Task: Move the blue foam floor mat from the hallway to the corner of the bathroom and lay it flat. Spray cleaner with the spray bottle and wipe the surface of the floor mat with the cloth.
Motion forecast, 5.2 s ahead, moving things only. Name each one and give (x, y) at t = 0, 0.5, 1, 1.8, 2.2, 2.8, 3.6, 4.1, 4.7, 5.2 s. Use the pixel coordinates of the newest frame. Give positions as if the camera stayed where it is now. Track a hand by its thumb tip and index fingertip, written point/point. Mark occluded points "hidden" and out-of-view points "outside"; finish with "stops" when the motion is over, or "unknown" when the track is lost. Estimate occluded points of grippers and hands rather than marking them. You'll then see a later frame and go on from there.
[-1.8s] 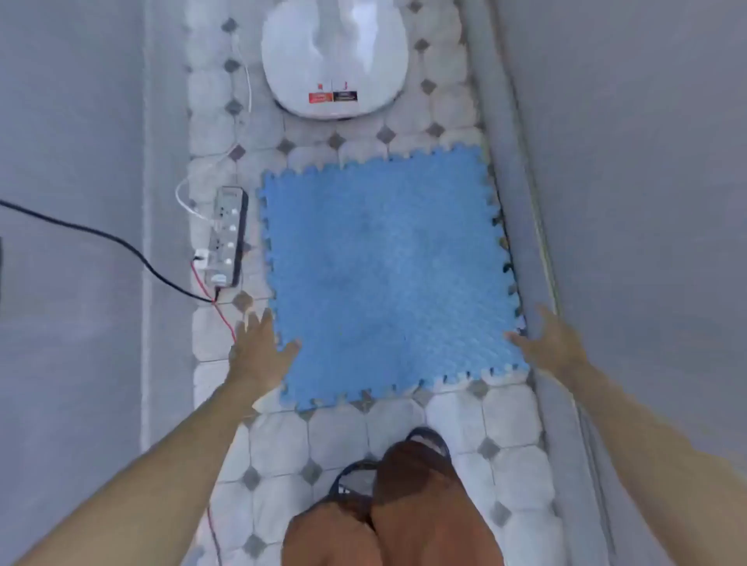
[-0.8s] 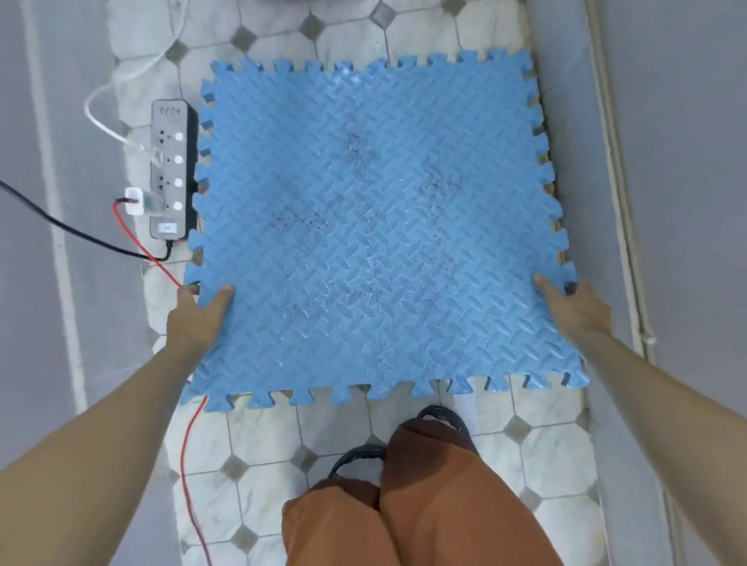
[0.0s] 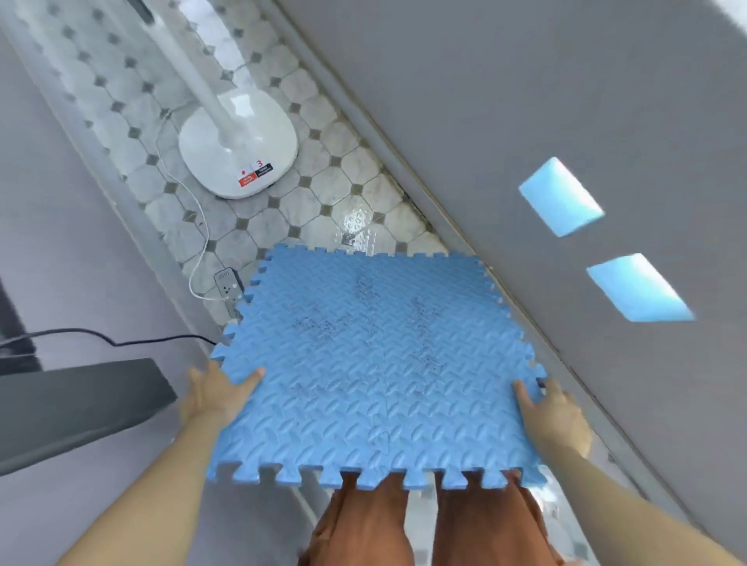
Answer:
blue foam floor mat: (379, 348) (548, 506) outside outside outside outside stops
dark blue cloth: hidden hidden outside outside outside outside outside outside outside (614, 549)
left hand: (264, 368)/(219, 362) (450, 402)/(408, 342) outside/(673, 519) outside outside/(637, 547) outside unknown
right hand: (520, 382)/(540, 385) outside outside outside outside outside unknown

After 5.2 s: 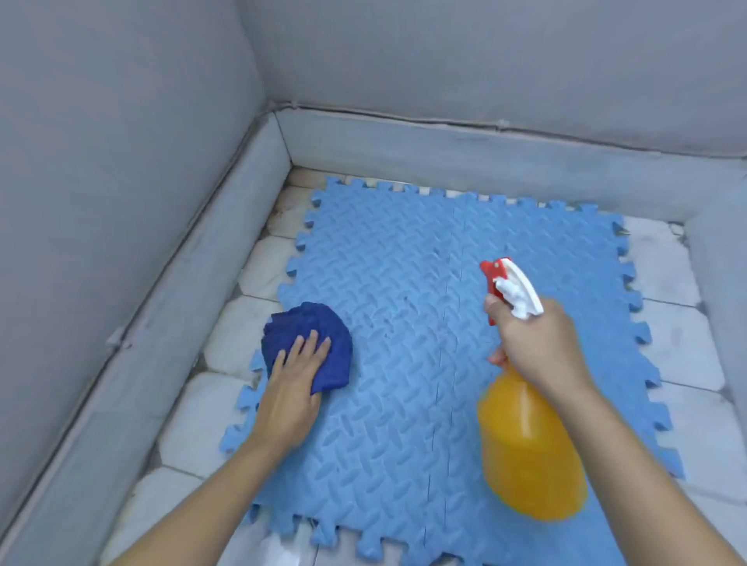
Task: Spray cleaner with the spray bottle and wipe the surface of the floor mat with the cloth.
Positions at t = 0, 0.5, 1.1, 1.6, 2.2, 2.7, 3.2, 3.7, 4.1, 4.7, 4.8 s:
dark blue cloth: (307, 345) (299, 345) (301, 353) (302, 350) (297, 340) (295, 339) (318, 342) (375, 355) (376, 345) (380, 354) (379, 358)
yellow spray bottle: (528, 420) (487, 450) (496, 462) (626, 484) outside outside outside outside (668, 537) outside outside
left hand: (307, 383)/(323, 339) (306, 378)/(312, 335) (334, 388)/(324, 342) (333, 385)/(322, 352) (320, 356)/(312, 322) (319, 357)/(318, 325) (355, 351)/(347, 318) (409, 394)/(401, 345) (398, 392)/(398, 348) (405, 388)/(400, 346) (405, 387)/(401, 342)
right hand: (491, 298)/(494, 318) (414, 331)/(438, 354) (429, 330)/(442, 356) (620, 328)/(614, 362) (461, 440)/(490, 466) (386, 541)/(421, 555) (630, 549)/outside (581, 417)/(585, 443) (653, 374)/(646, 386) (684, 551)/outside (677, 550)/outside

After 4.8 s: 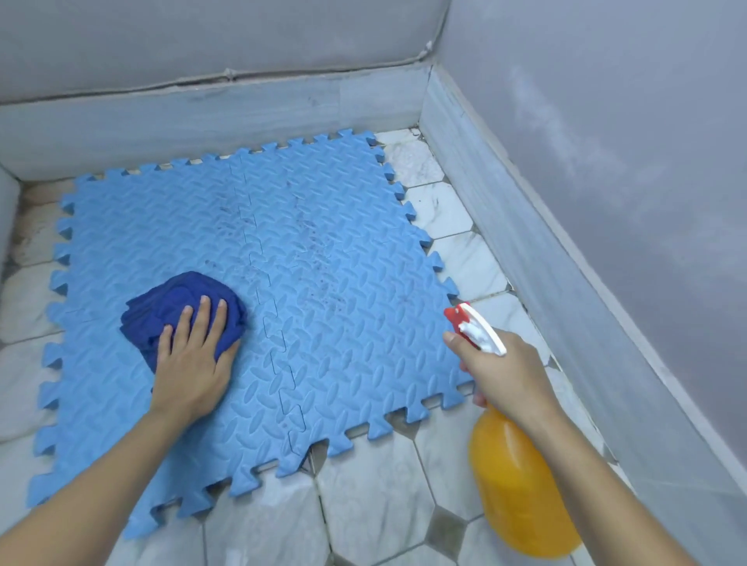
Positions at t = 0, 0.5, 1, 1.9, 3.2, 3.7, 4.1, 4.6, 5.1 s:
dark blue cloth: (183, 317) (202, 340) (202, 340) (202, 340) (128, 224) (231, 181) (188, 237) (282, 163) (339, 179)
yellow spray bottle: (519, 461) (538, 426) (563, 387) (581, 401) stops
left hand: (234, 337)/(220, 303) (325, 328)/(293, 279) (465, 349)/(448, 281) (224, 316)/(186, 262) (175, 226)/(114, 205) (265, 196)/(251, 165) (233, 267)/(214, 230) (318, 173)/(298, 148) (362, 190)/(373, 171)
right hand: (449, 329)/(465, 357) (544, 322)/(553, 345) (597, 359)/(615, 367) (340, 319)/(363, 255) (298, 267)/(308, 243) (300, 264)/(307, 238) (372, 217)/(380, 206) (390, 220)/(398, 203) (396, 222)/(403, 206)

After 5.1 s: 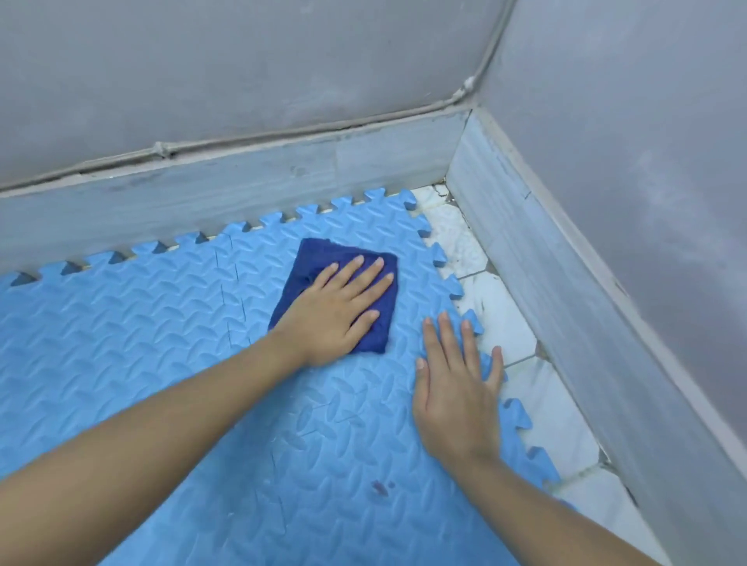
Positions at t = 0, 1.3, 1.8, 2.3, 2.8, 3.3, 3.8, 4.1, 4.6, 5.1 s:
dark blue cloth: (338, 294) (380, 453) (398, 356) (78, 493) (137, 529) outside outside outside outside outside
left hand: (372, 309)/(386, 272) (432, 546)/(446, 476) (447, 392)/(436, 332) (127, 525)/(104, 460) (129, 549)/(131, 486) outside outside outside outside/(398, 554) outside
right hand: (426, 360)/(433, 323) (532, 480)/(530, 429) (541, 478)/(536, 427) (495, 476)/(498, 425) (308, 475)/(308, 425) (309, 478)/(309, 427) (308, 479)/(308, 428) (325, 494)/(317, 440) (526, 520)/(526, 463) (566, 542)/(557, 477)

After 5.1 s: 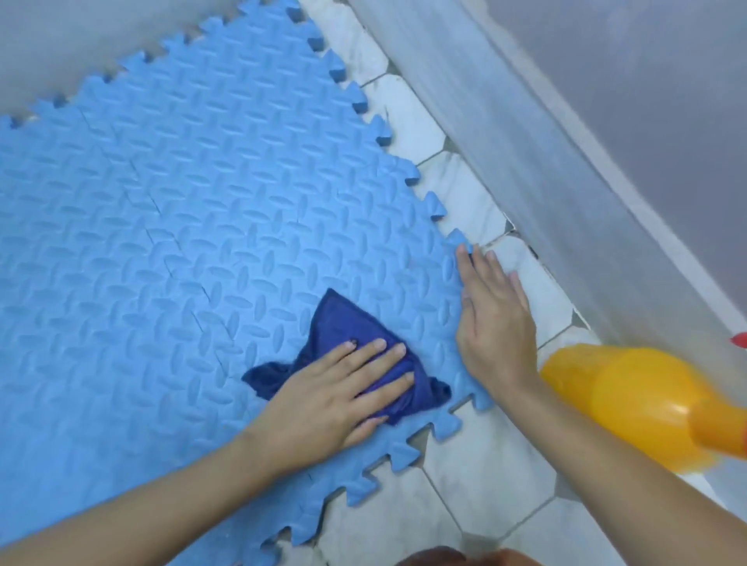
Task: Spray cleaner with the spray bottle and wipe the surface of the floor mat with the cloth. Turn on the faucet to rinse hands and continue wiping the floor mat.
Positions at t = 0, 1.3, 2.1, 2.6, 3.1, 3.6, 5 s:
dark blue cloth: (348, 362) (362, 277) (305, 274) (45, 280) (68, 327) (54, 341) outside
left hand: (380, 405)/(398, 366) (401, 323)/(401, 286) (362, 308)/(358, 254) (105, 271)/(65, 247) (144, 313)/(103, 269) (166, 336)/(99, 275) unknown
right hand: (476, 297)/(468, 249) (493, 299)/(478, 254) (486, 298)/(476, 256) (460, 281)/(474, 242) (325, 330)/(317, 274) (270, 306)/(277, 230) unknown

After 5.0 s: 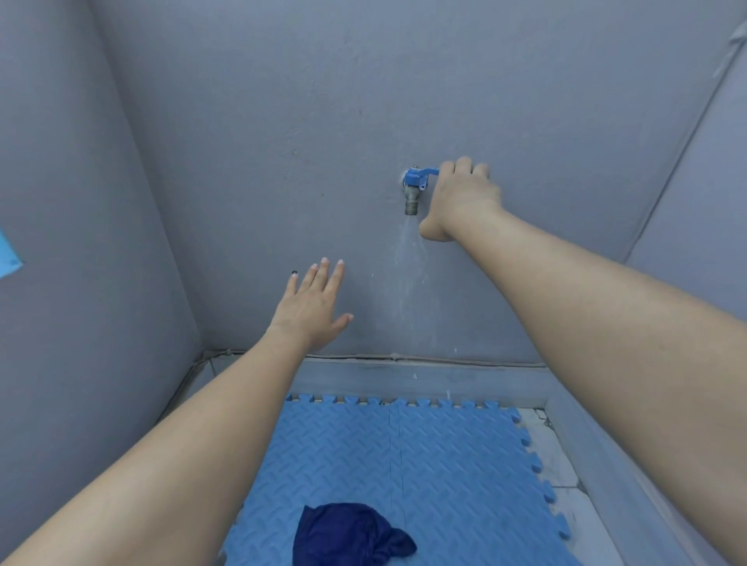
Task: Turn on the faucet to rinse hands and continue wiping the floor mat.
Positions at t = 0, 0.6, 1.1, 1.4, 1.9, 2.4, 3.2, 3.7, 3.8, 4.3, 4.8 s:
dark blue cloth: (348, 537) (348, 537) (348, 537) (354, 527) (416, 426) (356, 511) (495, 418) (324, 481) (349, 462) (268, 549) outside
left hand: (350, 309)/(338, 256) (341, 318)/(327, 265) (364, 433)/(343, 384) (375, 562)/(371, 520) (431, 434)/(419, 413) (366, 537)/(369, 504) (509, 429)/(502, 409) (338, 496)/(322, 471) (361, 473)/(350, 449) outside/(261, 536) outside
right hand: (434, 220)/(456, 178) (446, 231)/(452, 168) (456, 336)/(468, 274) (510, 546)/(524, 508) (513, 552)/(522, 516) (514, 553)/(525, 521) (512, 550)/(522, 515) (518, 551)/(527, 519) (518, 551)/(527, 517) (515, 550)/(526, 518) outside

